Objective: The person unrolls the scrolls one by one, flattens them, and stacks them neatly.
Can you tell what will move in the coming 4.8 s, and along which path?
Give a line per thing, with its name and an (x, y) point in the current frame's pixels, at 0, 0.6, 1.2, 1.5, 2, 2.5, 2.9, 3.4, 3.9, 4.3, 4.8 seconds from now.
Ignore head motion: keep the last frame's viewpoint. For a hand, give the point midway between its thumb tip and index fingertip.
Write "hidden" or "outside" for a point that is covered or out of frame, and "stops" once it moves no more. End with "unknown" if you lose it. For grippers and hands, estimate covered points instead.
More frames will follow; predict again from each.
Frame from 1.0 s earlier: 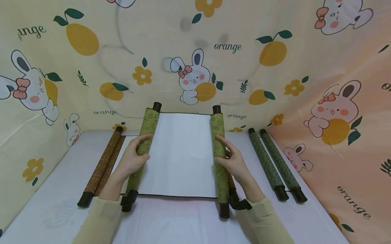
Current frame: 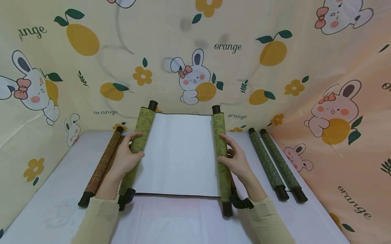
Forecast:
yellow-green patterned scroll: (180, 155) (177, 155) (177, 155) (176, 156) (176, 156) (175, 156) (175, 158) (175, 158) (176, 161) stops
left hand: (145, 143) (141, 141) (139, 141) (135, 141) (131, 139) (130, 138) (128, 139) (122, 139) (120, 139) (115, 140) (115, 140)
right hand: (223, 145) (223, 146) (225, 145) (226, 145) (229, 145) (229, 144) (232, 144) (234, 145) (237, 144) stops

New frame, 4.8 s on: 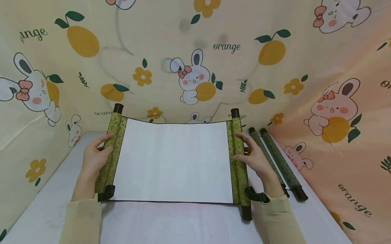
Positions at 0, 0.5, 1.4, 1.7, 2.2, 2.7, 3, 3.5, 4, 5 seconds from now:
left hand: (115, 140) (115, 142) (119, 140) (121, 140) (124, 145) (125, 147) (126, 149) (125, 151) (125, 151) (161, 138)
right hand: (238, 144) (244, 143) (239, 139) (237, 140) (233, 143) (231, 146) (229, 147) (229, 147) (232, 149) (269, 147)

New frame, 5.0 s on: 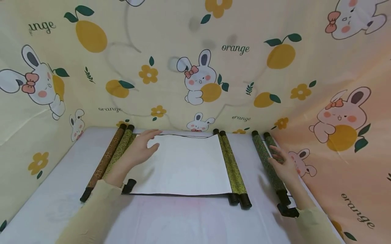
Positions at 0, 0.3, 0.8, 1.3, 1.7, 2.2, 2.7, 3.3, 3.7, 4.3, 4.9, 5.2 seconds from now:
dark green patterned scroll: (277, 166) (277, 166) (278, 168) (276, 167) (276, 167) (274, 168) (273, 167) (272, 167) (274, 159) (271, 140) (249, 127) (225, 130)
left hand: (165, 137) (194, 134) (240, 144) (267, 162) (275, 169) (277, 175) (279, 178) (278, 176) (279, 172) (268, 162) (236, 150) (216, 148)
right hand: (273, 151) (287, 157) (294, 166) (291, 169) (290, 171) (287, 171) (286, 171) (284, 170) (286, 166) (278, 154) (247, 149) (228, 153)

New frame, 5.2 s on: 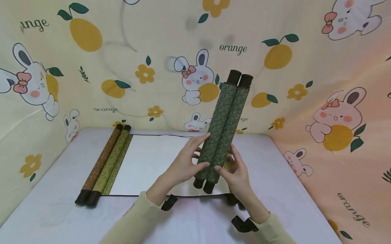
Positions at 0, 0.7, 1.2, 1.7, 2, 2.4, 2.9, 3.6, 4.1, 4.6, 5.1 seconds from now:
dark green patterned scroll: (223, 131) (187, 150) (185, 154) (184, 155) stops
left hand: (213, 149) (186, 148) (185, 148) (182, 148) (182, 152) (186, 154) (182, 152) (175, 149) (178, 151) (176, 151) (172, 149)
right hand: (226, 154) (197, 163) (194, 163) (198, 162) (198, 164) (194, 164) (199, 161) (206, 158) (206, 159) (203, 159) (207, 158)

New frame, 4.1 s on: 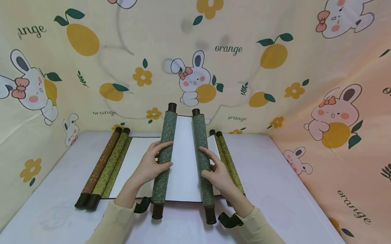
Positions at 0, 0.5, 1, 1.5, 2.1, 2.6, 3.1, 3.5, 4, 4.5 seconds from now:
dark green patterned scroll: (184, 160) (184, 159) (182, 159) (180, 160) (180, 158) (178, 159) stops
left hand: (176, 152) (174, 152) (170, 151) (165, 149) (164, 148) (154, 145) (156, 147) (153, 147) (146, 144) (144, 143)
right hand: (204, 159) (202, 160) (206, 158) (205, 158) (206, 158) (212, 156) (208, 156) (211, 155) (217, 153) (215, 153)

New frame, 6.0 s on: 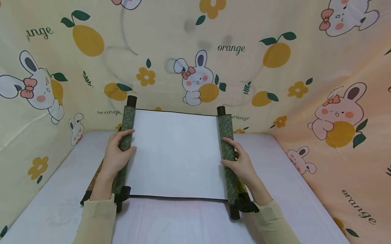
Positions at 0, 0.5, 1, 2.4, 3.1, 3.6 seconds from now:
left hand: (137, 139) (133, 138) (129, 139) (128, 139) (124, 139) (122, 140)
right hand: (226, 149) (231, 147) (238, 146) (242, 145) (241, 146) (246, 147)

